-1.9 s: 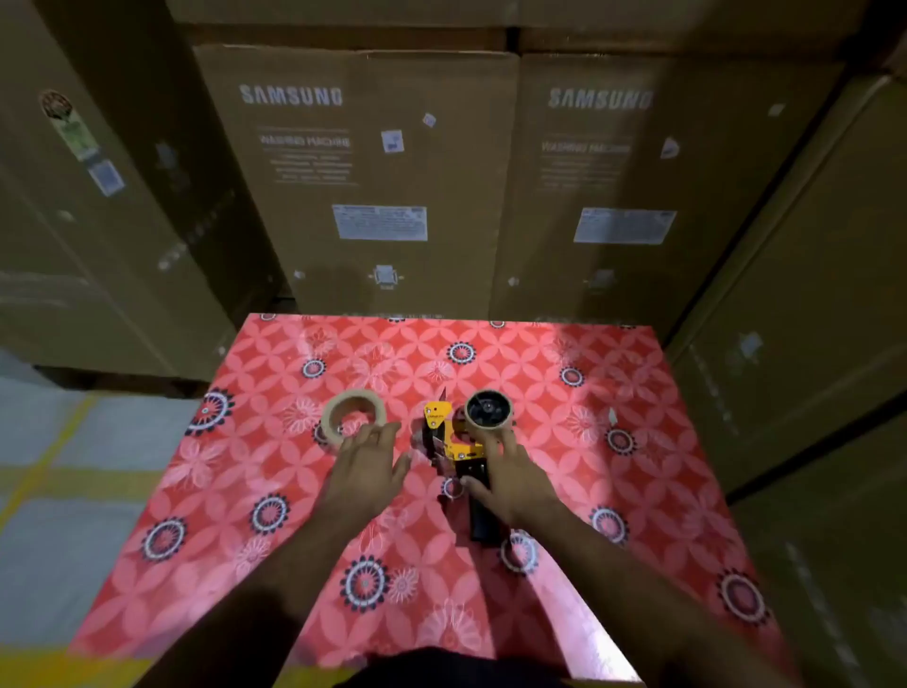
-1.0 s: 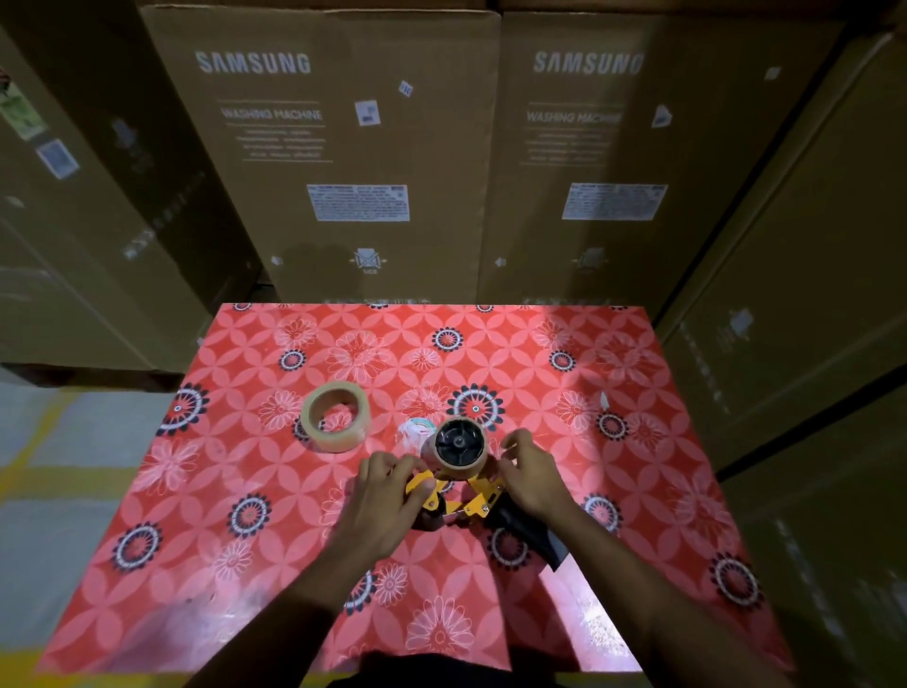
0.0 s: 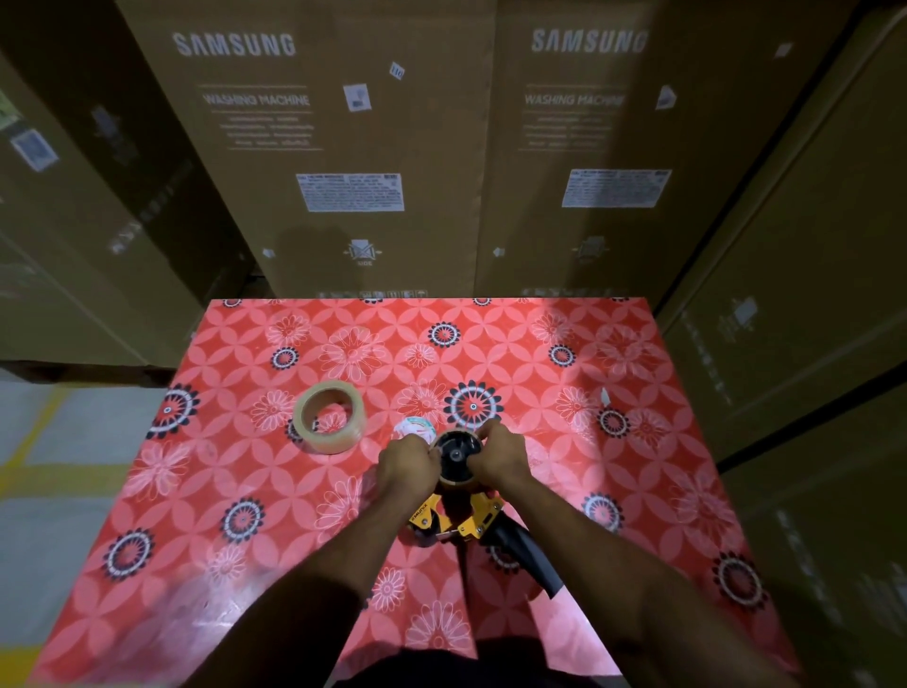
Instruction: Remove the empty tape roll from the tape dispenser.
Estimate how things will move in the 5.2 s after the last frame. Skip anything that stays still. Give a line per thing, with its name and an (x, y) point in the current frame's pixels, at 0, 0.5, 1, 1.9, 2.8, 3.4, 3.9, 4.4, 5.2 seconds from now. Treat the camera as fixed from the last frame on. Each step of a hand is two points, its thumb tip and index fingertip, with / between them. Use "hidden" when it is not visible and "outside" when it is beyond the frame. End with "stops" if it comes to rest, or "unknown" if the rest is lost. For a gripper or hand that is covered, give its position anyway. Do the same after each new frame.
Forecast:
yellow and black tape dispenser: (473, 514) (468, 516) (455, 523) (467, 513) stops
left hand: (429, 449)/(425, 474) (429, 440)/(424, 465) (398, 425)/(436, 454) (404, 430)/(419, 456) (398, 427)/(415, 458) (399, 425)/(418, 454) (405, 425)/(423, 456) (411, 428)/(432, 468) (411, 428)/(431, 481)
right hand: (475, 461)/(481, 439) (474, 460)/(478, 434) (440, 485)/(481, 443) (489, 457)/(482, 442) stops

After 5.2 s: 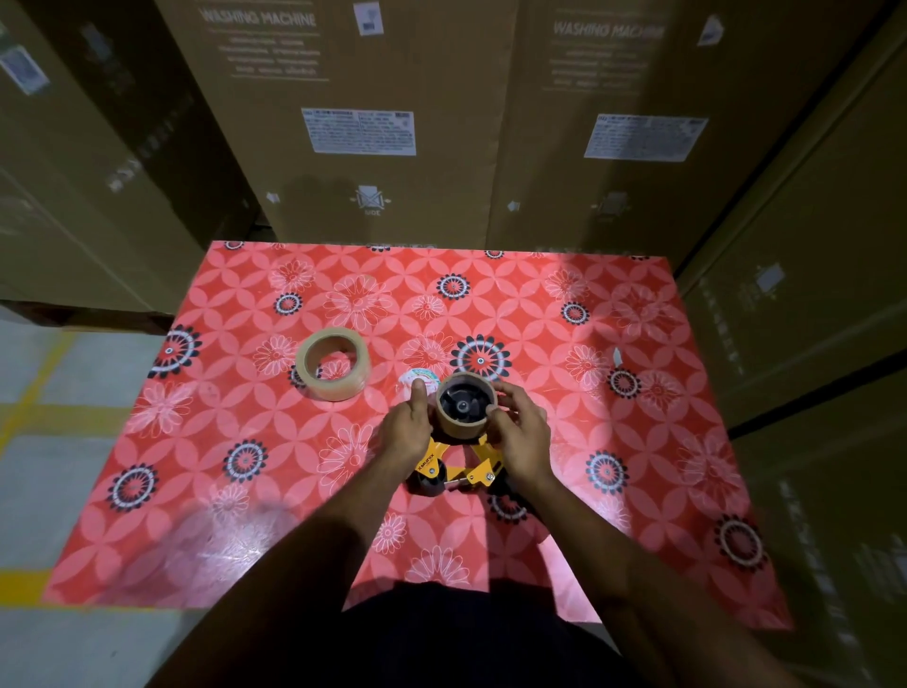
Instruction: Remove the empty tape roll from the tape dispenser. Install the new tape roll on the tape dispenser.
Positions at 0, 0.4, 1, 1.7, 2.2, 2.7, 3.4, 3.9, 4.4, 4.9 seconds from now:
yellow and black tape dispenser: (475, 464) (474, 464) (473, 462) (474, 463) (466, 466) (460, 469) (469, 464) (478, 467) (478, 465) (438, 436)
empty cardboard tape roll: (465, 404) (463, 405) (461, 403) (462, 402) (464, 398) (458, 402) (481, 377) (510, 381) (534, 366) (534, 366)
left hand: (416, 376)/(435, 430) (410, 373)/(432, 420) (422, 370)/(438, 420) (414, 373)/(428, 397) (421, 367)/(438, 399) (412, 370)/(439, 396) (405, 374)/(427, 403) (423, 399)/(427, 403) (430, 459)/(414, 412) (392, 433)/(375, 403)
right hand: (488, 408)/(486, 387) (486, 406)/(486, 380) (485, 402)/(482, 387) (486, 393)/(480, 375) (443, 416)/(478, 378) (436, 425)/(473, 382) (458, 390)/(489, 383) (489, 396)/(524, 377) (528, 397)/(552, 361) (422, 436)/(437, 406)

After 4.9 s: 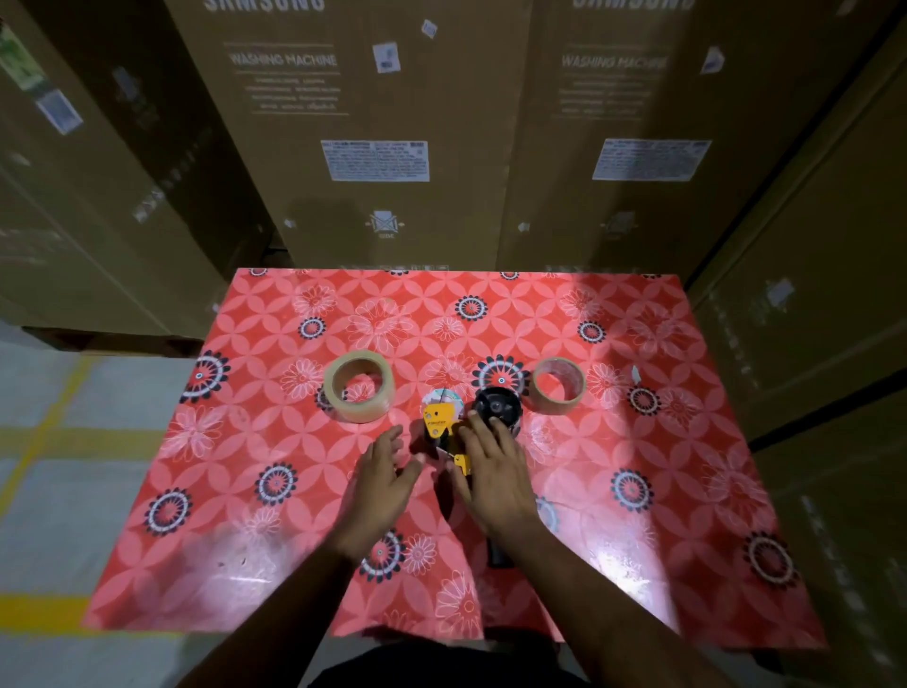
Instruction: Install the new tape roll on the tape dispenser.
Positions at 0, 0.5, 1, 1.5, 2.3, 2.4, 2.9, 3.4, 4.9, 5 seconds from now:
yellow and black tape dispenser: (466, 457) (459, 429) (499, 521) stops
full clear tape roll: (359, 386) (359, 383) (428, 440) (472, 442) (485, 445) (482, 449) (481, 455) (482, 449) (476, 465) (476, 465)
left hand: (421, 455)/(402, 425) (347, 412)/(373, 373) (432, 444)/(419, 415) (461, 451)/(461, 403) (472, 447)/(470, 404) (468, 442)/(467, 410) (473, 447)/(478, 419) (471, 446)/(469, 409) (466, 456)/(470, 448) (465, 454)/(472, 463)
right hand: (451, 457)/(463, 427) (459, 440)/(466, 399) (445, 434)/(439, 405) (490, 420)/(476, 394) (493, 438)/(479, 406) (491, 440)/(477, 409) (486, 438)/(481, 412) (492, 444)/(477, 423) (497, 464)/(496, 417) (481, 495)/(474, 450)

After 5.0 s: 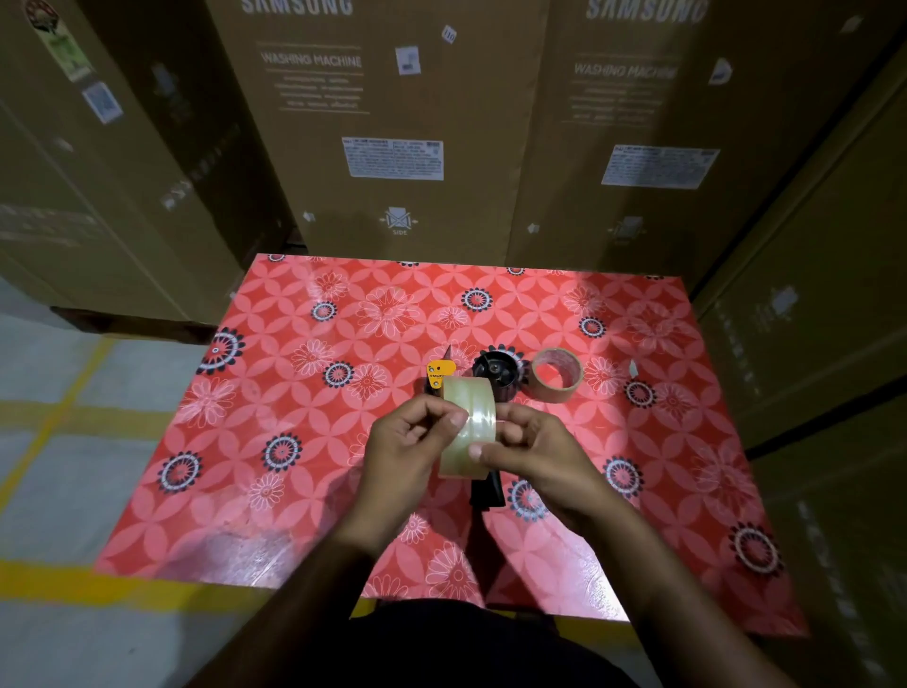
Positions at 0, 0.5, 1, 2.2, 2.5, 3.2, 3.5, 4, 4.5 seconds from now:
yellow and black tape dispenser: (486, 487) (486, 487) (486, 487) (486, 487) (486, 487) (486, 487) (486, 487) (486, 487) (471, 387)
full clear tape roll: (468, 427) (474, 435) (480, 442) (464, 438) (474, 419) (502, 366) (493, 353) (489, 373) (495, 375)
left hand: (458, 416)/(464, 423) (484, 444)/(481, 419) (479, 458)/(485, 419) (427, 381)/(435, 387) (420, 372)/(430, 376) (424, 358)/(432, 353) (404, 370)/(414, 360) (415, 400)/(418, 379) (426, 427)/(446, 392)
right hand: (472, 456)/(468, 416) (459, 439)/(479, 447) (464, 457)/(490, 436) (453, 432)/(451, 424) (466, 426)/(461, 408) (489, 407)/(512, 337) (487, 390)/(505, 318) (493, 413)/(497, 340) (456, 466)/(470, 410)

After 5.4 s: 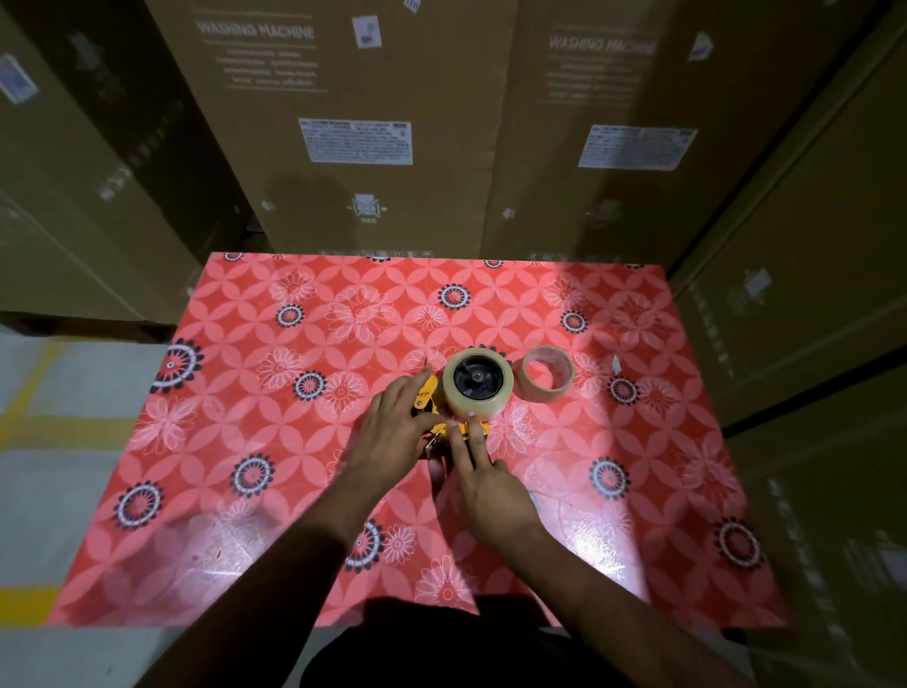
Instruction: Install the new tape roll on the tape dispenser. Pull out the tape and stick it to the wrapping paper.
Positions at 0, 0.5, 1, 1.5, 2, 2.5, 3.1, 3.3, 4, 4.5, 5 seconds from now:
yellow and black tape dispenser: (461, 428) (466, 425) (468, 426) (467, 428) (456, 439) (446, 441) (429, 430) (443, 438) (454, 428) (421, 422) (340, 429)
full clear tape roll: (478, 382) (478, 382) (478, 382) (478, 382) (478, 382) (478, 382) (474, 380) (474, 381) (473, 379) (445, 353) (391, 352)
left hand: (423, 449)/(437, 424) (466, 412)/(445, 418) (437, 420)/(436, 422) (428, 443)/(418, 449) (377, 458)/(372, 456) (316, 452)/(307, 453) (313, 459)/(307, 460) (316, 448)/(315, 455) (315, 446)/(316, 443) (295, 436)/(294, 428) (204, 427)/(170, 429)
right hand: (469, 528)/(466, 450) (471, 481)/(457, 422) (479, 521)/(458, 453) (483, 509)/(468, 469) (501, 498)/(453, 428) (449, 469)/(455, 435) (440, 446)/(449, 433) (482, 414)/(494, 420) (483, 408)/(433, 462) (445, 405)/(453, 451) (399, 413)/(418, 443)

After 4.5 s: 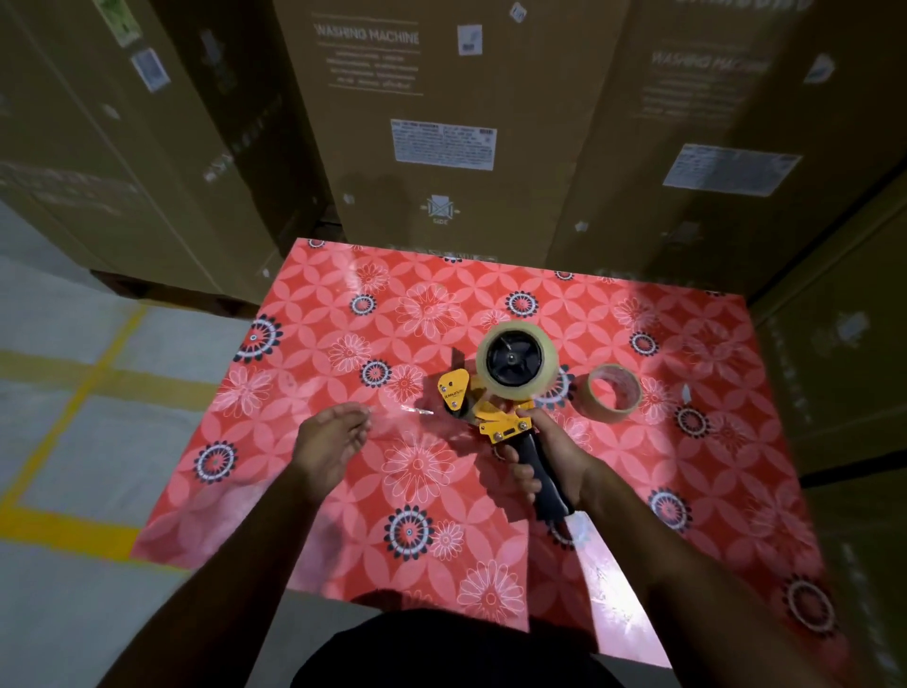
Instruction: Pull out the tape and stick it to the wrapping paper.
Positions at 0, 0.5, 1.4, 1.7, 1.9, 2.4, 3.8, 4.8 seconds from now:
yellow and black tape dispenser: (503, 423) (459, 421) (407, 418) (413, 423) (429, 425) (470, 435) (492, 461) (505, 398)
full clear tape roll: (516, 359) (462, 351) (400, 363) (402, 367) (417, 367) (453, 374) (464, 426) (538, 368)
left hand: (362, 420)/(361, 412) (281, 399)/(253, 397) (308, 417)/(293, 382) (308, 420)/(291, 383) (339, 429)/(322, 389) (366, 435)/(345, 396) (419, 488)/(370, 412) (414, 492)/(368, 406)
right hand: (512, 410)/(515, 457) (469, 411)/(483, 444) (403, 406)/(412, 427) (410, 410)/(416, 434) (429, 411)/(443, 438) (467, 421)/(492, 455) (510, 479)/(529, 421) (513, 392)/(491, 427)

